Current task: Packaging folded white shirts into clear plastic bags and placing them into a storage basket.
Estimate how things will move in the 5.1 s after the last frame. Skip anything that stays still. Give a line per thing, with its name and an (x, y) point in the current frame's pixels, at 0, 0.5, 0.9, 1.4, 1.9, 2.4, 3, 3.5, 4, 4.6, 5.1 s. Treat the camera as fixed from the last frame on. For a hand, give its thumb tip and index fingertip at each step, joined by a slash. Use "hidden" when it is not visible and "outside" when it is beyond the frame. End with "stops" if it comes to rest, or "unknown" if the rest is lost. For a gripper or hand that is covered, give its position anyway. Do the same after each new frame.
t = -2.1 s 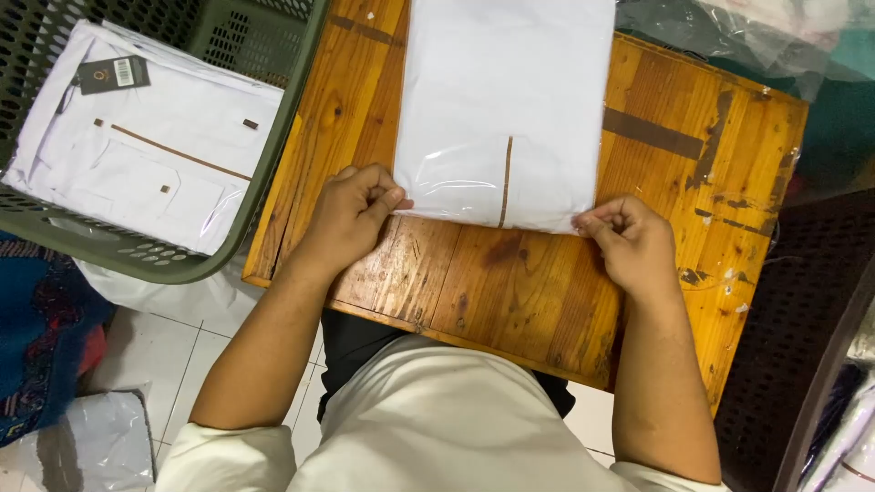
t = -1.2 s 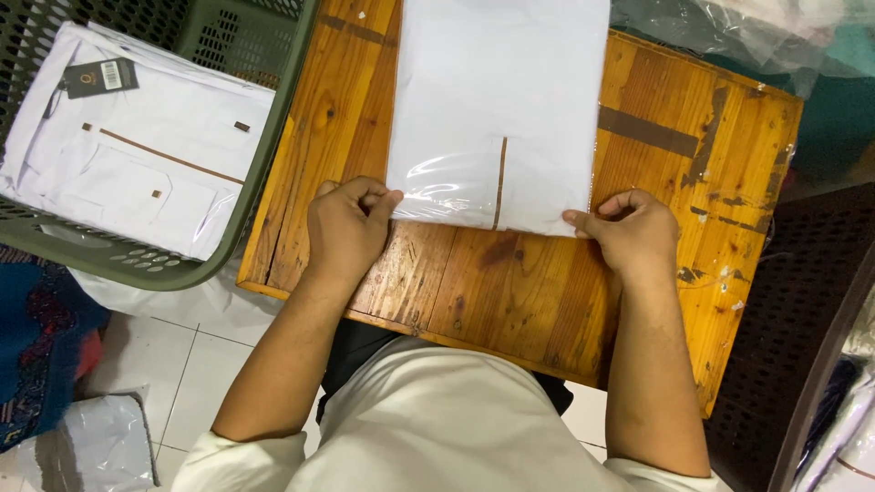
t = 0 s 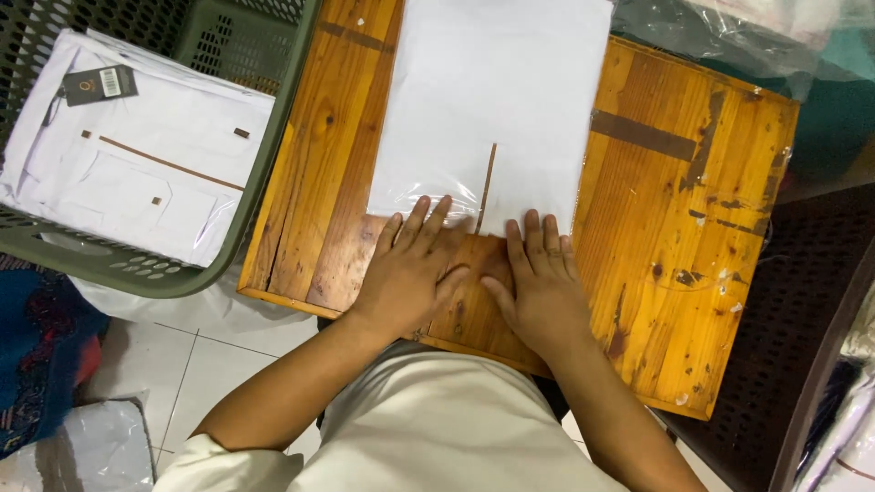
folded white shirt in clear bag: (492, 112) (492, 112) (492, 112) (492, 112) (492, 112) (492, 112) (490, 115) (502, 45) (432, 120) (472, 187) (469, 192)
left hand: (470, 270)/(465, 225) (417, 245)/(390, 191) (414, 236)/(386, 192) (486, 269)/(484, 217) (462, 269)/(454, 206) (442, 259)/(420, 198) (506, 247)/(508, 160) (472, 136)/(485, 94) (327, 199)/(337, 168) (350, 218)/(318, 185) (375, 177)/(372, 177)
right hand: (484, 280)/(510, 226) (506, 275)/(542, 226) (520, 267)/(560, 227) (492, 271)/(516, 218) (494, 272)/(521, 223) (513, 274)/(550, 226) (588, 261)/(608, 235) (606, 263)/(622, 235) (536, 241)/(522, 203) (574, 228)/(576, 226) (572, 219)/(574, 219)

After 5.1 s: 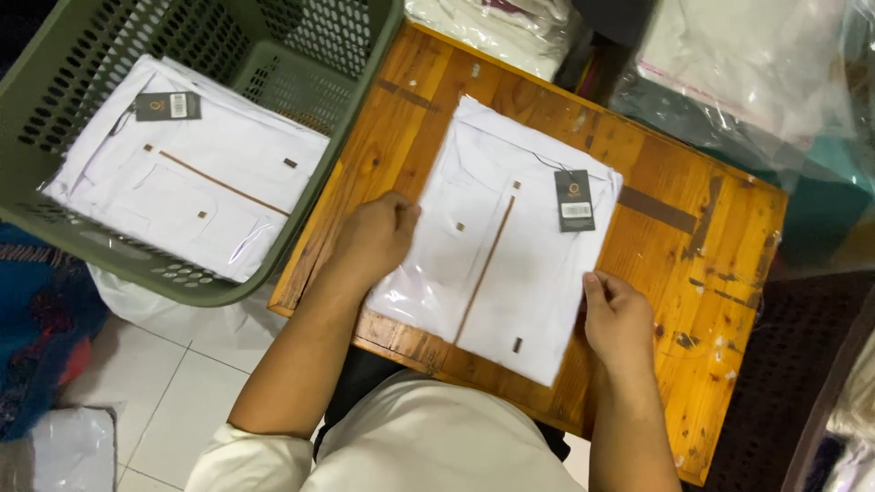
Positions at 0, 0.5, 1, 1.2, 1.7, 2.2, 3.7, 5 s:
folded white shirt in clear bag: (495, 239) (466, 226) (160, 147) (185, 176) stops
left hand: (415, 217)/(410, 216) (386, 238)/(378, 256) (143, 222)/(128, 231) (142, 225)/(126, 233) (114, 234)/(60, 206) (153, 240)/(126, 231) outside outside
right hand: (588, 274)/(588, 275) (568, 226)/(572, 215) (242, 66)/(239, 55) (242, 100)/(245, 93) (176, 246)/(172, 148) (193, 271)/(170, 174) outside outside

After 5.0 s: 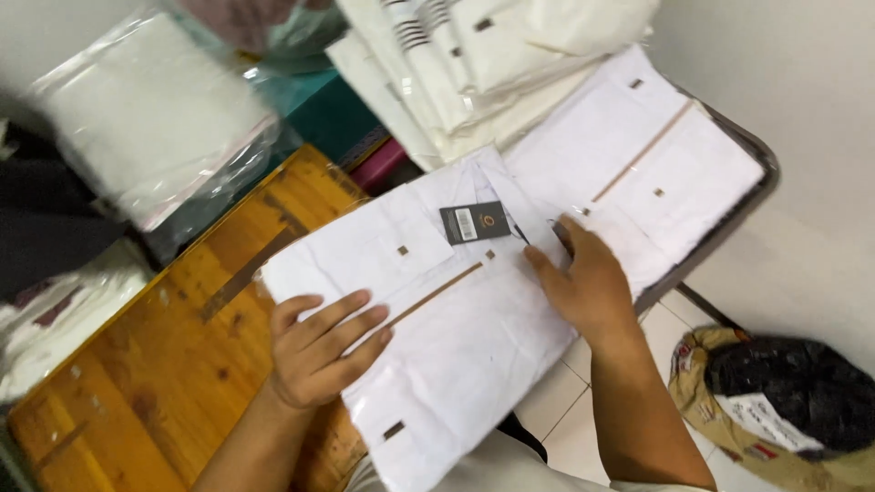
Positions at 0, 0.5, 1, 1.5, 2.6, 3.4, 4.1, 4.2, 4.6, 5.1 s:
folded white shirt with tag: (424, 307) (262, 394) (267, 407) (261, 397) (283, 373) (234, 420) (229, 412) stops
clear plastic bag: (424, 307) (256, 396) (249, 413) (234, 405) (252, 383) (347, 274) (377, 263) (348, 255) outside outside
left hand: (385, 327)/(386, 342) (138, 467)/(76, 461) (176, 459)/(185, 442) (150, 439)/(165, 440) (183, 436)/(174, 441) outside (214, 466)/(174, 453) (217, 467)/(172, 455) outside outside
right hand: (528, 249)/(565, 217) (362, 320)/(347, 305) (314, 331)/(328, 318) (320, 305)/(324, 306) (349, 278)/(343, 287) (351, 240)/(368, 169) (363, 259)/(375, 255) (363, 250)/(363, 242) outside outside

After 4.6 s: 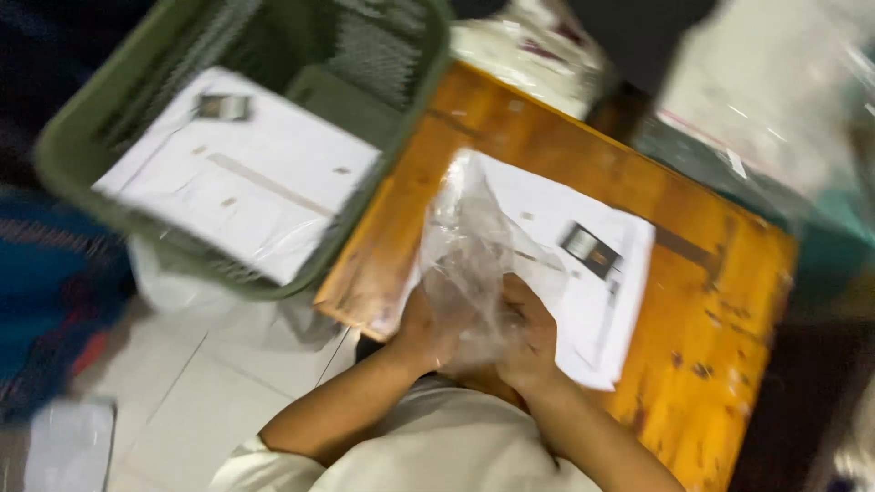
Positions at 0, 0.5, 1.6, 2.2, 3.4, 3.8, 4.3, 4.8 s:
clear plastic bag: (472, 253) (162, 306) (247, 265) hidden hidden hidden hidden hidden
clear plastic bag: hidden hidden hidden hidden (783, 101) (787, 116) (723, 238) (635, 264)
left hand: (476, 298)/(477, 281) (176, 341)/(202, 349) (243, 271)/(246, 268) (207, 269)/(193, 255) (563, 335)/(573, 320) (561, 335)/(571, 319) (581, 309)/(584, 280) (521, 256)/(520, 240)
right hand: (505, 316)/(492, 290) (227, 380)/(189, 364) (258, 319)/(256, 297) (228, 388)/(209, 370) (741, 161)/(743, 148) (740, 174)/(754, 185) (611, 292)/(605, 284) (522, 360)/(523, 356)

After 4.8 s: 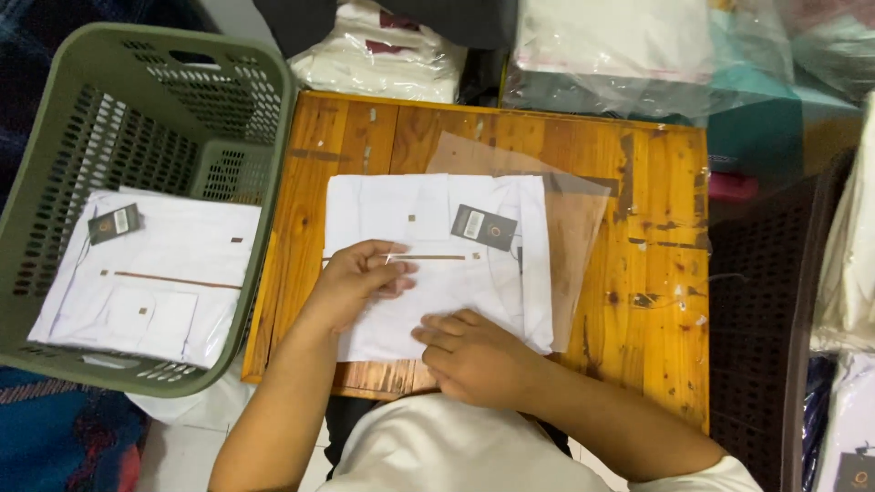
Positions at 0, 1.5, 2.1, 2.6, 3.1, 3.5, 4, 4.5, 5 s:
folded white shirt with tag: (437, 265) (439, 275) (441, 274) (441, 274) (441, 274) (441, 274) (440, 275) (436, 279) (427, 291)
clear plastic bag: (499, 239) (437, 225) (418, 184) (402, 121) (411, 117) (403, 109) (413, 106) (441, 118) (482, 101)
left hand: (403, 267)/(406, 249) (374, 333)/(376, 333) (383, 275)/(388, 265) (344, 164)/(347, 158) (339, 154)/(349, 152) (340, 163)/(349, 154) (353, 167)/(364, 161) (385, 162)/(396, 150) (397, 163)/(413, 162)
right hand: (427, 372)/(434, 365) (444, 341)/(410, 324) (485, 251)/(489, 237) (486, 146)/(514, 128) (496, 131)/(499, 138) (486, 142)/(495, 152) (474, 170)/(499, 161) (445, 179)/(484, 175) (411, 212)/(454, 154)

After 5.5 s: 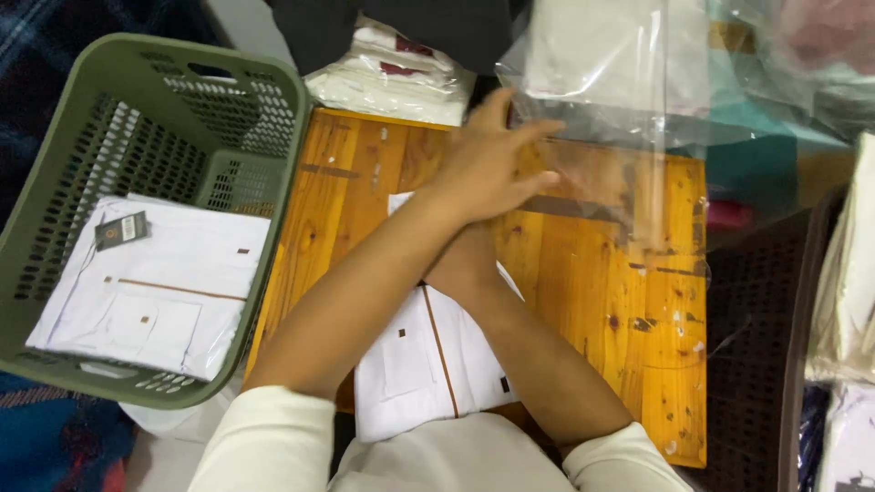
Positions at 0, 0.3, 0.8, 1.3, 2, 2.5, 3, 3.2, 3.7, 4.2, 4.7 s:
folded white shirt with tag: (432, 325) (446, 333) (457, 343) (456, 335) (454, 325) (448, 316) (442, 331) (447, 327) (452, 316) stops
clear plastic bag: (602, 157) (625, 193) (600, 179) (447, 89) (359, 167) (462, 101) (502, 109) (480, 117) (263, 119) (314, 169) (330, 174)
left hand: (556, 180)/(561, 128) (577, 195)/(580, 159) (563, 184)/(528, 119) (414, 108)/(412, 111) (399, 140)/(392, 137) (362, 167)/(294, 109) (447, 169)/(554, 147) (482, 149)/(530, 104) (255, 176)/(244, 186) (387, 225)/(383, 223) (392, 213)/(397, 210)
right hand: (411, 244)/(427, 196) (436, 241)/(449, 207) (460, 256)/(477, 233) (460, 252)/(463, 238) (467, 247)/(469, 245) (460, 247)/(458, 242) (445, 270)/(439, 260) (452, 266)/(449, 258) (460, 254)/(458, 247) (460, 263)/(458, 256) (449, 256)/(443, 244)

